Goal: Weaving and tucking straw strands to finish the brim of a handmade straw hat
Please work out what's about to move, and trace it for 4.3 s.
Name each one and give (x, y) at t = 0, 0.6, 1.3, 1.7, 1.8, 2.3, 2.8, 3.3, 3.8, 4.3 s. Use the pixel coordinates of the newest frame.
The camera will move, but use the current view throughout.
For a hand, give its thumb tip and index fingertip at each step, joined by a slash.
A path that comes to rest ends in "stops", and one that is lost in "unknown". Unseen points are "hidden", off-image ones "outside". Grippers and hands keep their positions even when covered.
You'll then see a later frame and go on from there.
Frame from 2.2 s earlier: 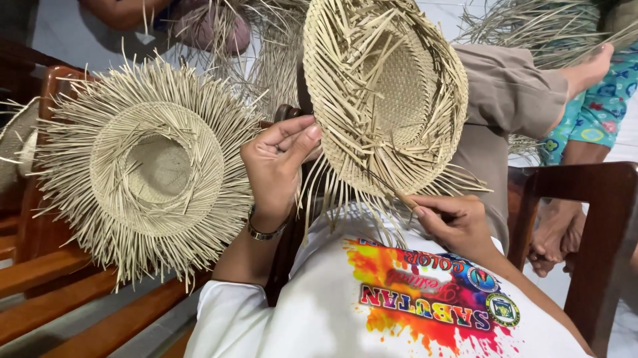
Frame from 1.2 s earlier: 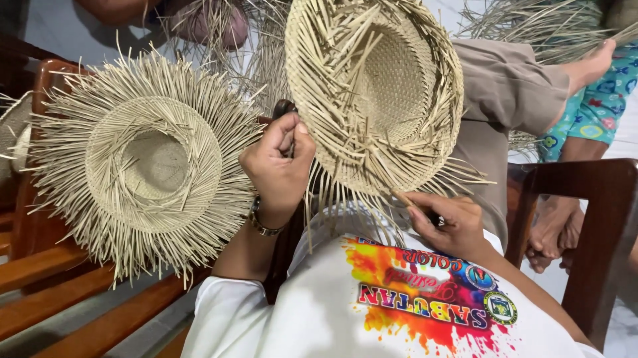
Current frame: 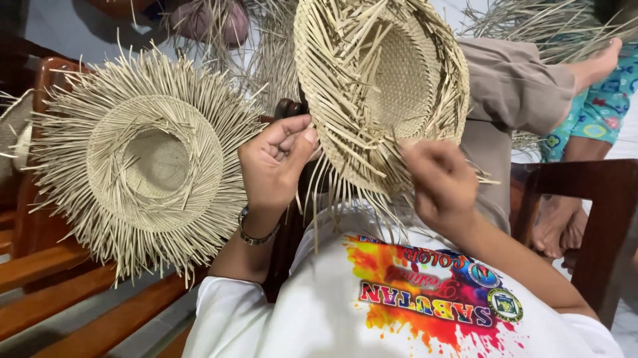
wooden-handled weaving hook: (402, 152) (378, 156) (357, 145) (347, 144) (352, 149) (348, 144) (428, 51) (423, 56) (401, 80) (405, 63)
left hand: (309, 133)/(310, 119) (311, 139)/(311, 121) (314, 137)/(313, 120) (315, 136)/(315, 123) (311, 131)/(311, 119) (313, 131)/(312, 119) (318, 138)/(316, 125) (322, 140)/(322, 129) stops
right hand: (416, 162)/(399, 154) (411, 173)/(377, 156) (385, 168)/(355, 149) (371, 171)/(346, 151) (380, 175)/(354, 154) (369, 173)/(352, 152) (399, 73)/(383, 73) (370, 111)/(371, 105) (354, 101)/(358, 97) (354, 102)/(351, 97)

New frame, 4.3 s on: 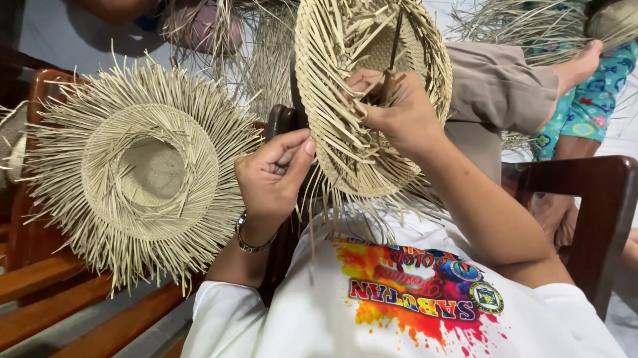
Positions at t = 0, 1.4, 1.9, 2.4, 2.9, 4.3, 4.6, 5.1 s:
wooden-handled weaving hook: (391, 68) (422, 55) (421, 60) (420, 63) (409, 70) (364, 155) stops
left hand: (311, 147)/(313, 136) (316, 146)/(310, 127) (305, 150)/(303, 126) (310, 151)/(309, 127) (314, 149)/(314, 124) (313, 146)/(319, 140) stops
right hand: (344, 106)/(340, 102) (355, 96)/(363, 92) (357, 104)/(361, 99) (359, 107)/(356, 107) (347, 111)/(354, 108) (387, 175)/(368, 161) (390, 176)/(367, 164) (395, 178)/(371, 163)

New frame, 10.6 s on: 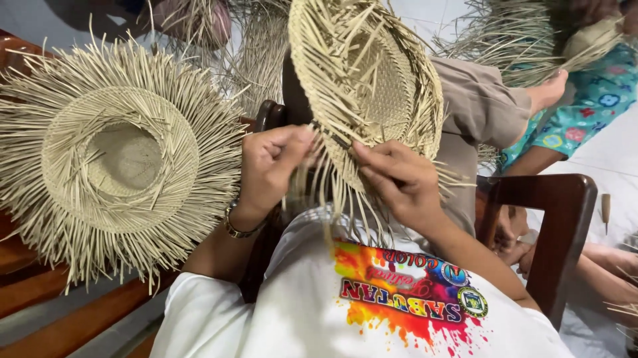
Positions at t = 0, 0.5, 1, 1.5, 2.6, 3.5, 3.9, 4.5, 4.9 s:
wooden-handled weaving hook: (350, 147) (349, 147) (341, 144) (344, 146) (341, 149) (336, 146) (339, 147) (351, 151) (352, 154)
left hand: (311, 135)/(320, 148) (303, 128)/(318, 137) (282, 149)/(293, 159) (302, 125)/(306, 128) (305, 120)/(303, 121) (280, 133)/(263, 113) (313, 132)/(317, 132) (312, 129)/(321, 128) (314, 131)/(321, 138)
right hand: (363, 167)/(356, 147) (360, 166)/(355, 144) (356, 166)/(351, 142) (355, 163)/(347, 142) (353, 165)/(344, 145) (346, 165)/(337, 148) (349, 164)/(341, 147) (364, 172)/(353, 151) (375, 180)/(355, 159)

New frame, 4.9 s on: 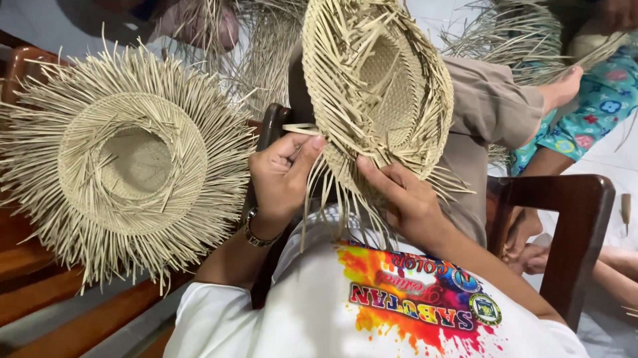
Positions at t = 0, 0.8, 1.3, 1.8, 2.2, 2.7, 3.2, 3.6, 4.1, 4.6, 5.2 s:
wooden-handled weaving hook: (357, 158) (367, 175) (371, 169) (370, 177) (383, 188) (393, 196) (392, 196) (389, 190) (390, 174) (388, 145) (415, 144)
left hand: (318, 136)/(325, 143) (318, 138)/(326, 136) (326, 141)/(327, 135) (329, 142)/(330, 133) (308, 135)/(309, 119) (309, 133)/(308, 117) (304, 124)/(307, 121) (305, 119)/(310, 115) (310, 138)/(308, 129) (314, 141)/(316, 131) (315, 142)/(316, 132)
right hand: (380, 184)/(359, 163) (378, 180)/(386, 130) (384, 183)/(399, 143) (391, 185)/(382, 179) (402, 196)/(392, 186) (418, 209)/(408, 199) (413, 205)/(396, 185) (402, 208)/(386, 181) (398, 207)/(391, 160) (401, 174)/(388, 141) (411, 153)/(438, 109)

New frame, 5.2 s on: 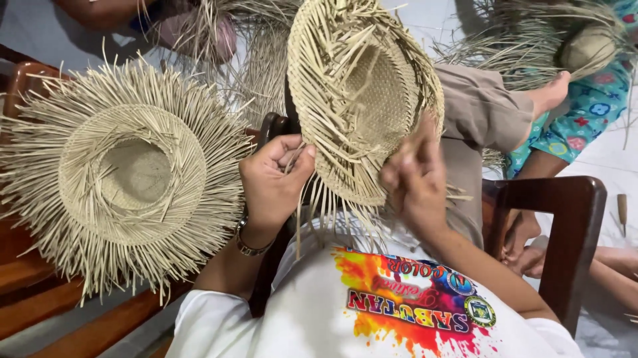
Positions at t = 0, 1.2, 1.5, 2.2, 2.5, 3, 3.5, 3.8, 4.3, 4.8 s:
wooden-handled weaving hook: (407, 149) (352, 162) (352, 166) (339, 159) (342, 161) (344, 162) (340, 160) (337, 158) (354, 167) (384, 57)
left hand: (309, 150)/(310, 140) (309, 144)/(319, 140) (311, 142)/(321, 140) (304, 145)/(316, 142) (308, 140)/(319, 139) (309, 138)/(321, 137) (306, 144)/(316, 140) (304, 145)/(312, 138) (301, 139)/(311, 133) (317, 151)/(317, 146)
right hand: (403, 159)/(428, 115) (377, 177)/(354, 161) (385, 185)/(354, 171) (357, 188)/(336, 167) (361, 189)/(340, 166) (364, 192)/(344, 167) (360, 190)/(339, 164) (361, 188)/(337, 164) (386, 190)/(359, 173) (358, 90)/(354, 93)

